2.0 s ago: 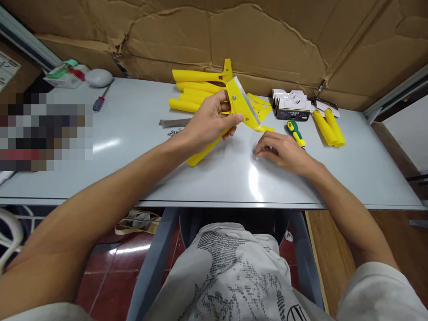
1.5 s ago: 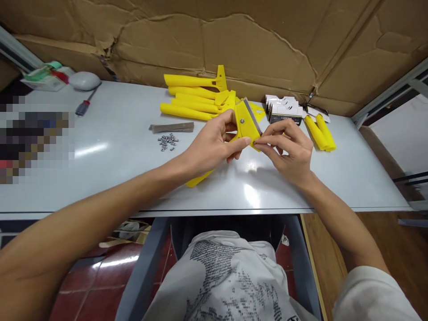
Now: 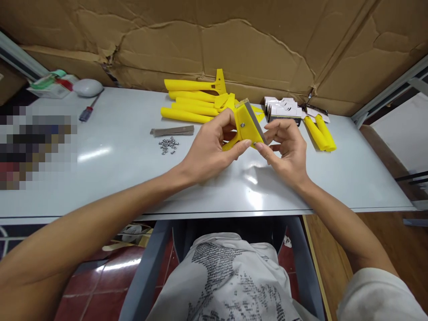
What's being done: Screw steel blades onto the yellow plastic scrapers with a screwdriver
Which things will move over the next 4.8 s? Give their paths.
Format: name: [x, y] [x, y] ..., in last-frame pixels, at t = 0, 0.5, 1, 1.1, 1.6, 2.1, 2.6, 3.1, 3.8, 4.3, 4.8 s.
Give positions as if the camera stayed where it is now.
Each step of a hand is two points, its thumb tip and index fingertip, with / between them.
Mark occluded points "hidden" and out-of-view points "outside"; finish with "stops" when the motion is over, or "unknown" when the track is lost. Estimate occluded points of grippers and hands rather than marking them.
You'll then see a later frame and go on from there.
yellow plastic scraper with steel blade: [238, 134] [236, 140] [221, 148] [221, 150] [224, 154] [223, 153] [220, 146] stops
green and yellow screwdriver: [290, 144] [290, 144] [290, 145] [295, 134] [277, 124] [275, 122] [253, 115] [262, 113] [265, 117] stops
left hand: [262, 144]/[250, 131] [250, 147]/[240, 147] [240, 148]/[235, 152] [242, 150]/[236, 155] [244, 154]/[241, 156] [244, 157]/[242, 159] [239, 151]/[237, 152] [241, 150]/[236, 152] [239, 152]/[237, 155] stops
right hand: [250, 148]/[263, 133] [255, 148]/[253, 147] [286, 145]/[282, 126] [286, 130]/[288, 106] [269, 124]/[298, 91] [265, 126]/[291, 89] [253, 124]/[259, 75] [260, 118]/[272, 73] [258, 123]/[274, 79] [270, 121]/[275, 83] unknown

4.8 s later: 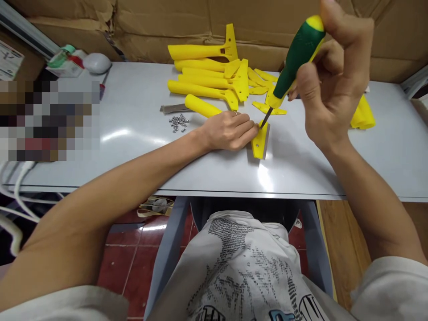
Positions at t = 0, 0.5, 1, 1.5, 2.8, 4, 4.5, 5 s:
yellow plastic scraper with steel blade: [231, 124] [231, 124] [239, 128] [238, 130] [243, 131] stops
green and yellow screwdriver: [290, 78] [287, 75] [344, 47] [335, 53] [302, 86] [299, 89] hidden hidden
left hand: [255, 128]/[251, 135] [255, 130]/[252, 136] [257, 127]/[258, 130] [256, 134]/[269, 126] [259, 141]/[258, 135] stops

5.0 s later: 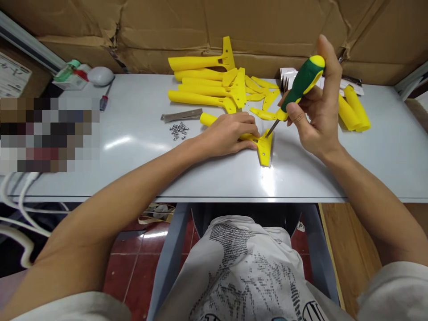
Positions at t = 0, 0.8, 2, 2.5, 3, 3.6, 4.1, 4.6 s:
green and yellow screwdriver: hidden [290, 96] [292, 95] [291, 95] [289, 96] [290, 93] [298, 91] [293, 92]

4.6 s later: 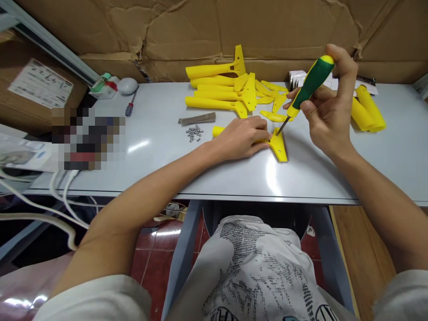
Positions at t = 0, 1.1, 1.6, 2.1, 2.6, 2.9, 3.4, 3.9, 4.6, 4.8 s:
green and yellow screwdriver: [303, 95] [317, 91] [312, 95] [308, 96] [296, 100] [300, 100] [307, 94] [305, 97] [297, 101] [296, 101]
right hand: [298, 113]/[325, 54] [292, 113]/[337, 54] [293, 111]/[329, 55] [296, 109]/[328, 54] [287, 116]/[313, 58] [284, 106]/[321, 59] [292, 107]/[335, 44] [291, 105]/[327, 50] [286, 112]/[317, 68] [282, 111]/[320, 70]

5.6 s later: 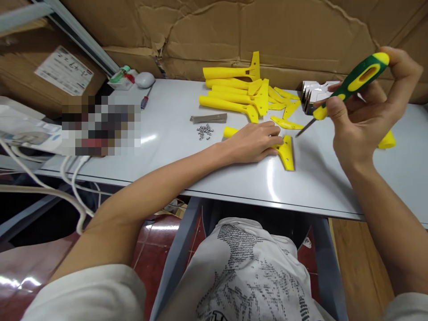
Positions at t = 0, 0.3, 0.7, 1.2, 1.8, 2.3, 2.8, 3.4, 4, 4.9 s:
yellow plastic scraper with steel blade: [261, 144] [260, 143] [258, 115] [248, 102] [250, 117] [254, 120] [258, 89] [252, 70] [258, 77] [277, 99]
green and yellow screwdriver: [339, 95] [333, 124] [329, 122] [337, 133] stops
black and white card sleeve: hidden hidden hidden hidden [318, 97] [320, 98] [328, 90] [326, 95] [311, 100] [318, 111]
left hand: [277, 149]/[278, 146] [277, 149]/[281, 145] [271, 119]/[275, 110] [286, 94]/[259, 99] [283, 100]/[267, 107] [273, 90]/[255, 94] [246, 55]/[231, 73] [227, 42]/[217, 67] [240, 55]/[225, 76] [264, 90]/[251, 88]
right hand: [326, 110]/[375, 58] [324, 117]/[329, 96] [318, 113]/[314, 99] [306, 118]/[322, 96] [321, 106]/[322, 102] [319, 105]/[316, 102] [336, 98]/[337, 95] [330, 101]/[332, 101] [318, 105]/[312, 114] [303, 124]/[309, 113]

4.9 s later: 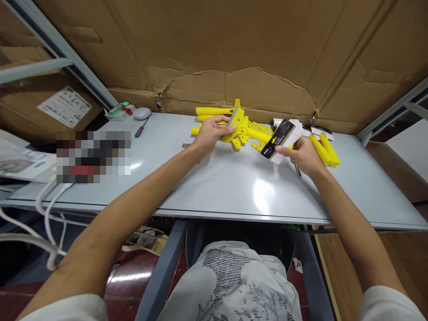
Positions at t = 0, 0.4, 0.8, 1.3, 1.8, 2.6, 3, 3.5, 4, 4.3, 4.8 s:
yellow plastic scraper with steel blade: [252, 133] [258, 141] [266, 148] [278, 169] [278, 170] [343, 144] [338, 140] [335, 141] [335, 144] stops
black and white card sleeve: [281, 141] [273, 150] [267, 150] [265, 158] [259, 153] [335, 126] [330, 131] stops
left hand: [242, 128]/[233, 125] [250, 136]/[240, 129] [254, 143]/[247, 135] [263, 157]/[254, 155] [265, 155]/[257, 154] [246, 141]/[245, 131] [245, 139]/[245, 134] [236, 136]/[241, 133] [202, 124]/[205, 123] [208, 133]/[208, 132] [211, 113]/[213, 109]
right hand: [272, 150]/[276, 142] [266, 162]/[267, 140] [274, 167]/[268, 140] [264, 170]/[263, 130] [258, 161]/[268, 125] [336, 135]/[339, 128] [330, 138]/[334, 132] [327, 133]/[332, 131] [312, 140]/[313, 135] [306, 133]/[303, 131] [275, 150]/[269, 148]

